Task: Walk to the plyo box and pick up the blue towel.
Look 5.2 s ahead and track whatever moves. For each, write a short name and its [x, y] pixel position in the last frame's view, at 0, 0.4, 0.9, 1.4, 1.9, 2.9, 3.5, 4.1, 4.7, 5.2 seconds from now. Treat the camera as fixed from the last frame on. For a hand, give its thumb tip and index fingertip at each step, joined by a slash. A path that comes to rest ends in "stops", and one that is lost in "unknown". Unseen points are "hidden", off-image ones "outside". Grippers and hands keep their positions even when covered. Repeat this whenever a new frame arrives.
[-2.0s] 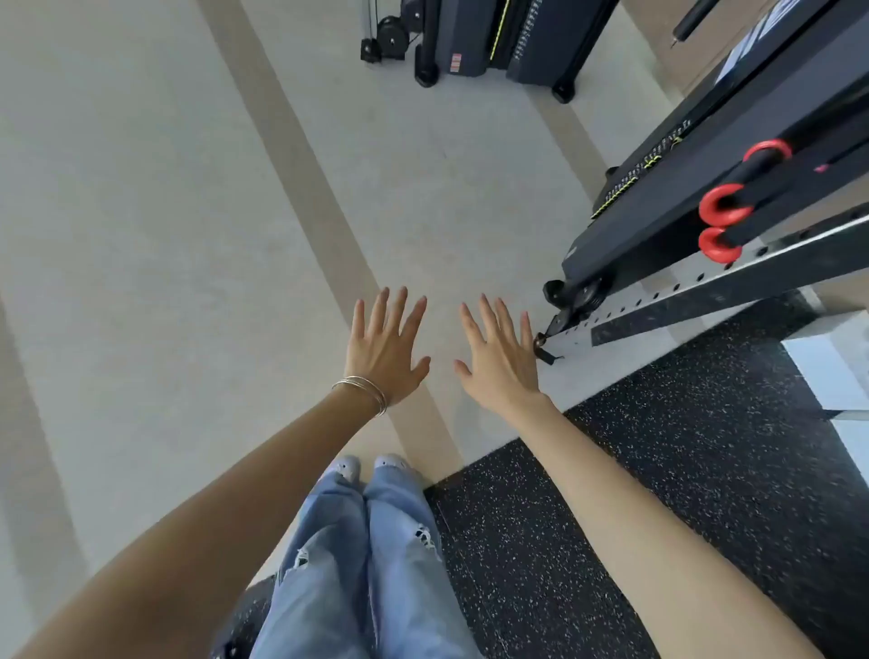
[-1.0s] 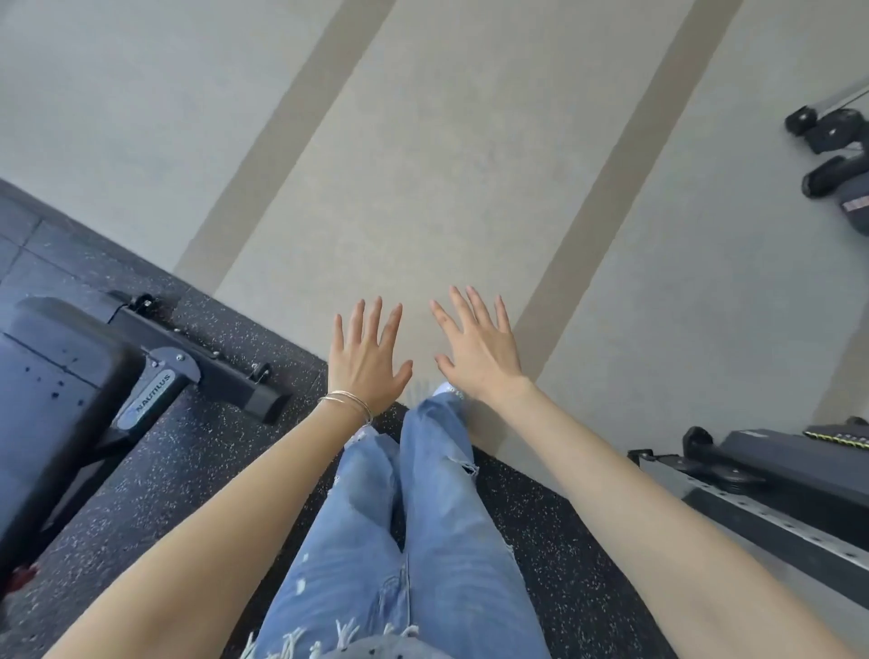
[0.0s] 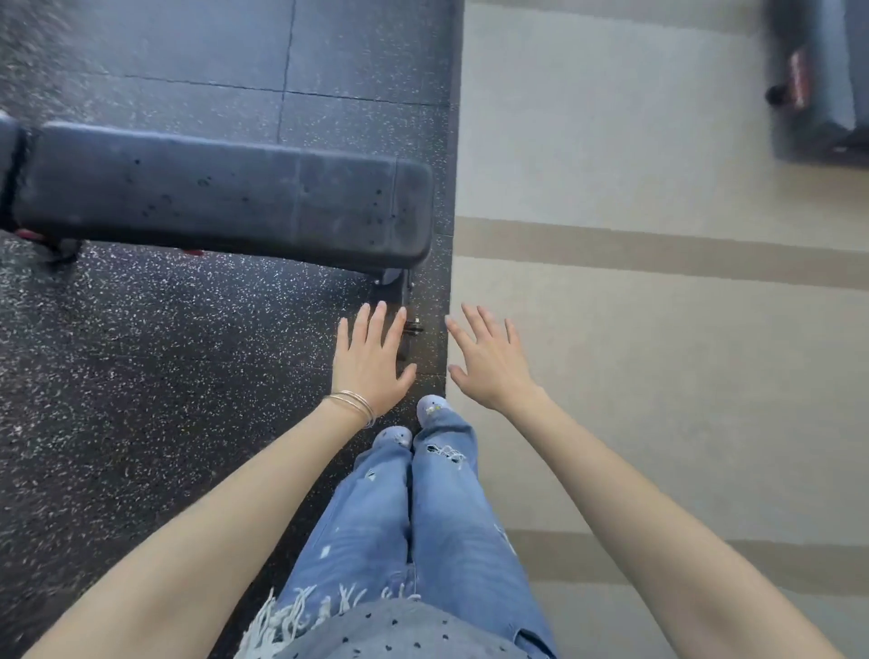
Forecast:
left hand: [412, 360]/[398, 304] [365, 359]/[326, 311] [248, 433]/[192, 399] [42, 492]/outside outside outside outside outside outside outside
right hand: [450, 360]/[450, 310] [394, 349]/[369, 303] [269, 410]/[228, 370] [59, 460]/outside outside outside outside outside outside outside

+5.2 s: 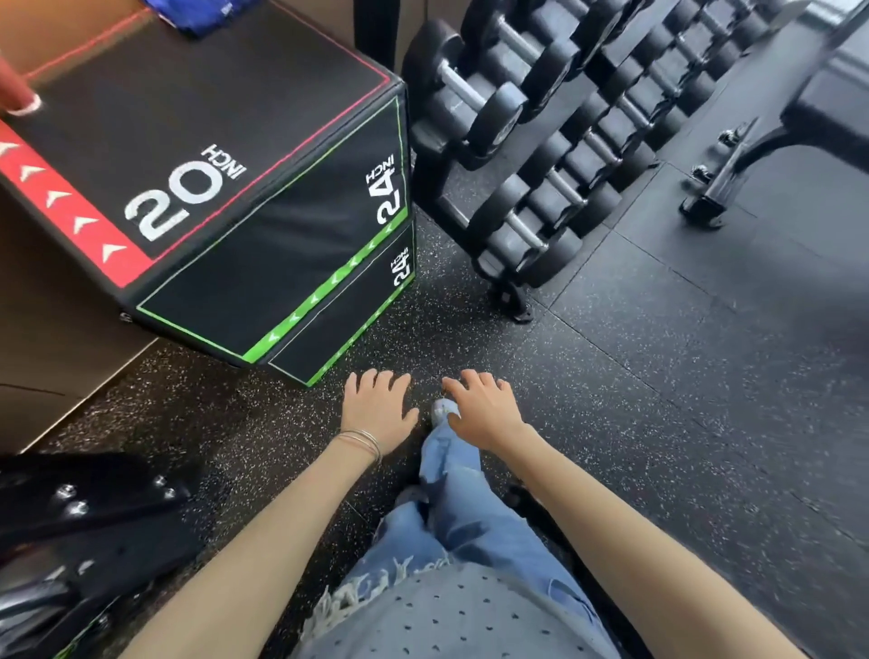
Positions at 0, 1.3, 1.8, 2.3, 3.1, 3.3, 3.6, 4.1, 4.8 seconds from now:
blue towel: [201, 11] [201, 11] [201, 11] [201, 11] [210, 4] [224, 16] [250, 43] [294, 100] [300, 110]
left hand: [415, 403]/[405, 367] [362, 156]/[347, 134] [298, 117]/[282, 96] [262, 56]/[238, 31] [203, 14]/[202, 12] [213, 24]/[215, 20] [253, 74]/[253, 65] [275, 142]/[280, 121] [297, 156]/[291, 134]
right hand: [450, 410]/[448, 376] [380, 159]/[368, 135] [319, 101]/[307, 80] [267, 39]/[246, 20] outside [260, 11]/[242, 7] [295, 51]/[275, 42] [336, 117]/[312, 106] [321, 126]/[314, 112]

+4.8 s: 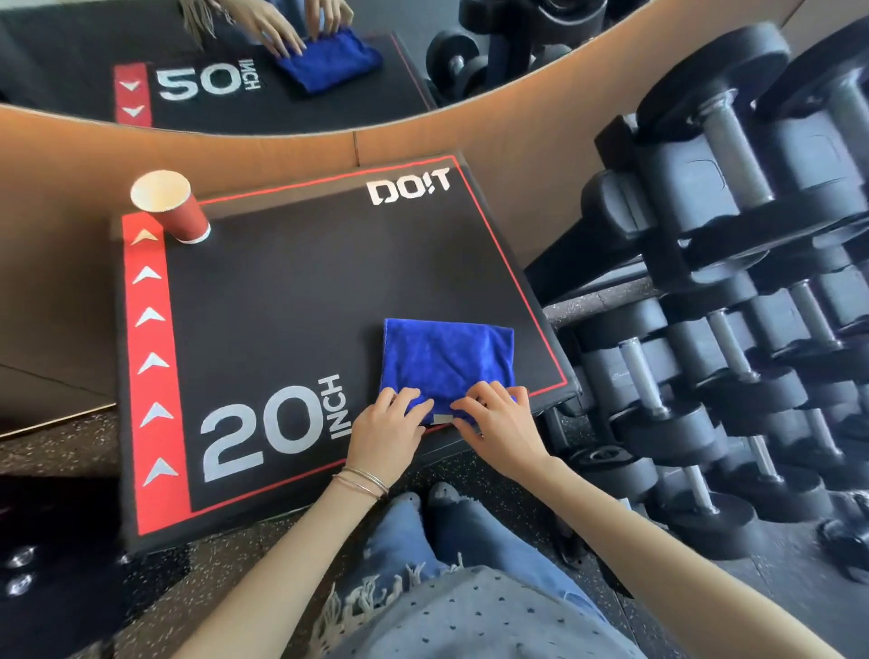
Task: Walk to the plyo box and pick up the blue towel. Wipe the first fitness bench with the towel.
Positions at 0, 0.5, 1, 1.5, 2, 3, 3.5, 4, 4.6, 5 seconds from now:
blue towel: [448, 365] [444, 371] [437, 397] [506, 575] outside outside outside outside outside outside
left hand: [414, 445]/[422, 416] [338, 421]/[358, 391] [345, 409]/[369, 388] [413, 494]/[447, 470] outside outside outside outside outside outside
right hand: [460, 421]/[460, 404] [393, 378]/[419, 336] [411, 389]/[429, 377] [480, 553]/[506, 553] outside outside outside outside outside outside

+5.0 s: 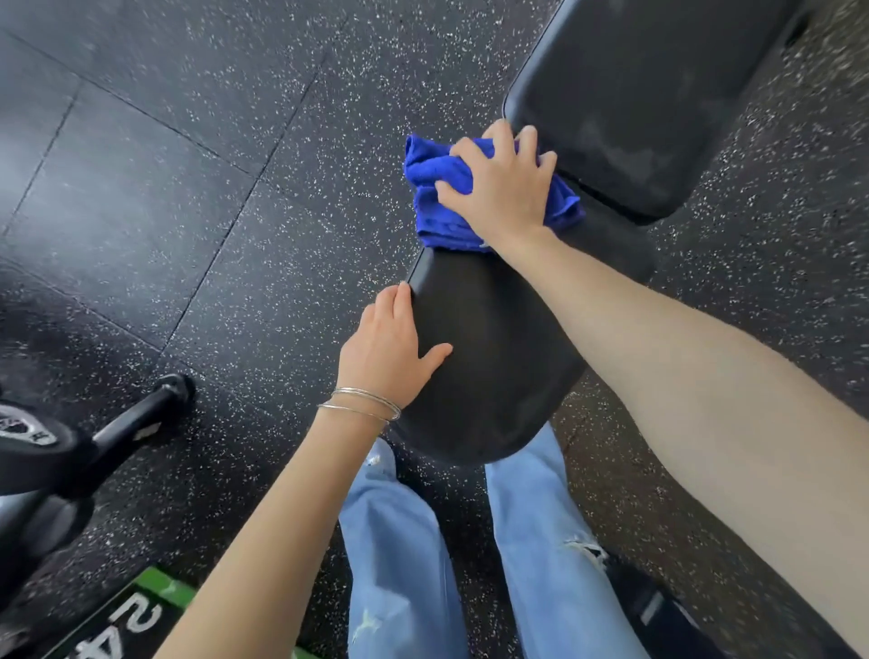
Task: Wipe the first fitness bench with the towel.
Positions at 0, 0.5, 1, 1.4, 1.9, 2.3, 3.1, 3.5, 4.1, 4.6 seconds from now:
blue towel: [483, 194] [560, 187] [590, 266] [488, 409] [415, 362] [547, 233] [607, 183] [575, 122] [643, 166] [560, 49]
left hand: [449, 338]/[403, 277] [459, 321]/[417, 261] [437, 342]/[413, 272] [376, 412]/[392, 325] [334, 387]/[340, 317] [423, 342]/[394, 287] [509, 266]/[450, 210] [533, 200]/[476, 141] [537, 178]/[485, 134] [550, 140]/[494, 100]
right hand: [446, 182]/[464, 165] [528, 173]/[547, 155] [572, 246]/[599, 238] [467, 391]/[493, 384] [383, 342]/[404, 325] [511, 221]/[533, 202] [585, 174]/[595, 169] [548, 137]/[557, 119] [613, 173]/[617, 150] [533, 41]/[542, 32]

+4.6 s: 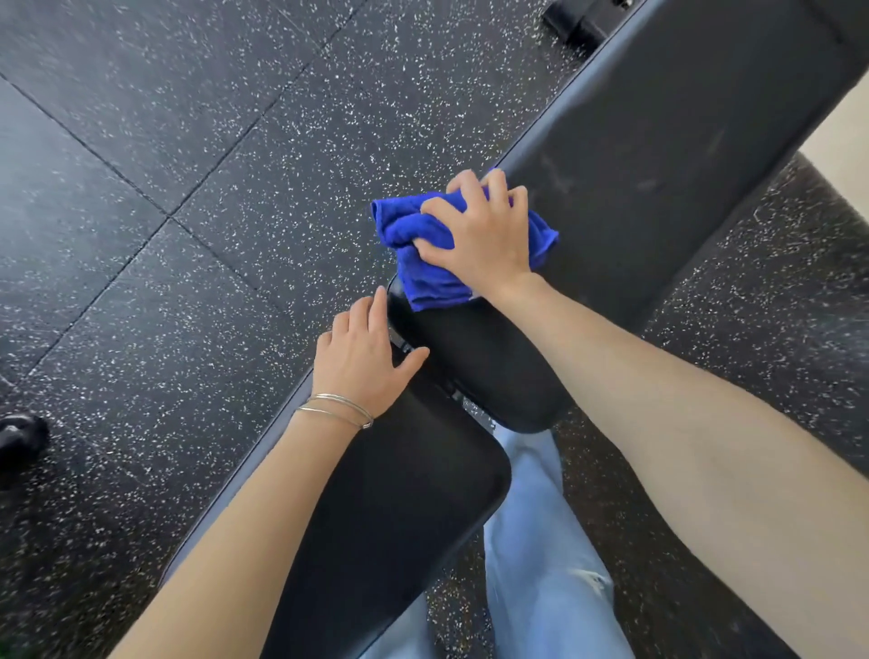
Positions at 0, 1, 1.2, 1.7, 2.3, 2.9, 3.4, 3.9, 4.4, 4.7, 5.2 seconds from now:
blue towel: [456, 245] [615, 286] [592, 326] [529, 384] [638, 216] [660, 258] [665, 156] [657, 58] outside [724, 12] [823, 41]
left hand: [424, 343]/[378, 281] [445, 324]/[411, 253] [439, 332]/[409, 260] [449, 319]/[414, 252] [520, 225]/[473, 168] [556, 200]/[510, 142] [545, 197]/[505, 137] [559, 181]/[515, 119] [627, 106]/[573, 52] [658, 89]/[596, 29] [690, 88]/[625, 15]
right hand: [427, 233]/[442, 221] [594, 277]/[606, 259] [589, 308]/[611, 299] [512, 374]/[510, 364] [620, 205]/[625, 188] [642, 252]/[651, 236] [647, 134]/[663, 125] [632, 39]/[640, 24] outside [708, 5]/outside [806, 43]/[815, 22]

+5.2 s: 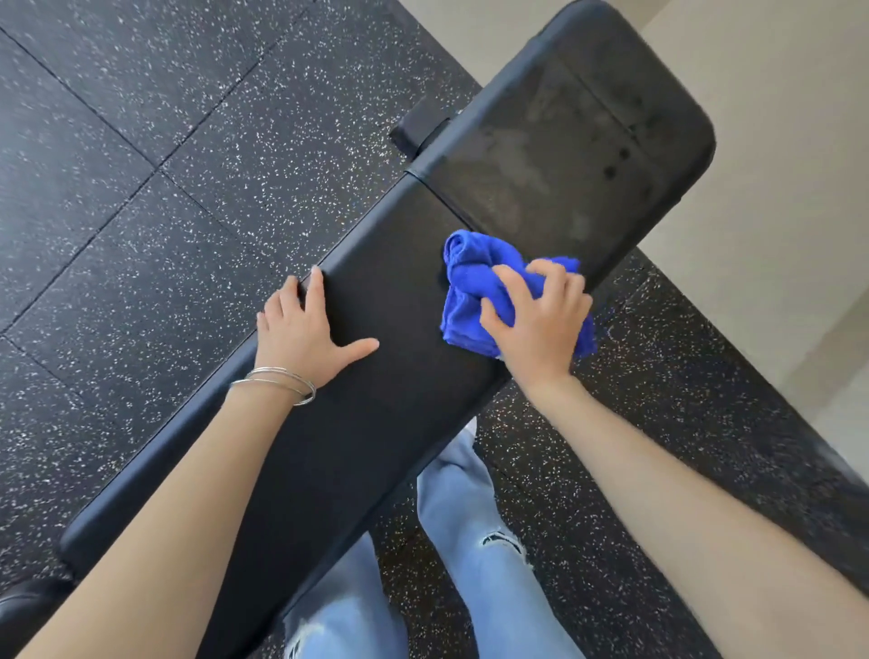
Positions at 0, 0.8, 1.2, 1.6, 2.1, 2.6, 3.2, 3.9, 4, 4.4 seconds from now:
blue towel: [508, 296] [481, 223] [481, 203] [473, 161] [557, 77] [596, 216] [544, 277] [593, 44] [567, 26] [672, 140]
left hand: [374, 340]/[311, 265] [415, 279]/[364, 202] [421, 264]/[374, 188] [442, 230]/[401, 187] [480, 201]/[420, 137] [483, 225]/[428, 141] [473, 224]/[432, 141] [515, 169]/[460, 107] [513, 167]/[460, 105] [486, 182]/[425, 128]
right hand: [492, 297]/[501, 277] [467, 203]/[469, 194] [447, 221]/[458, 187] [436, 170]/[441, 151] [529, 79]/[537, 61] [578, 217]/[582, 200] [522, 274]/[524, 257] [571, 26]/[576, 0] [536, 14]/outside [666, 136]/[668, 121]

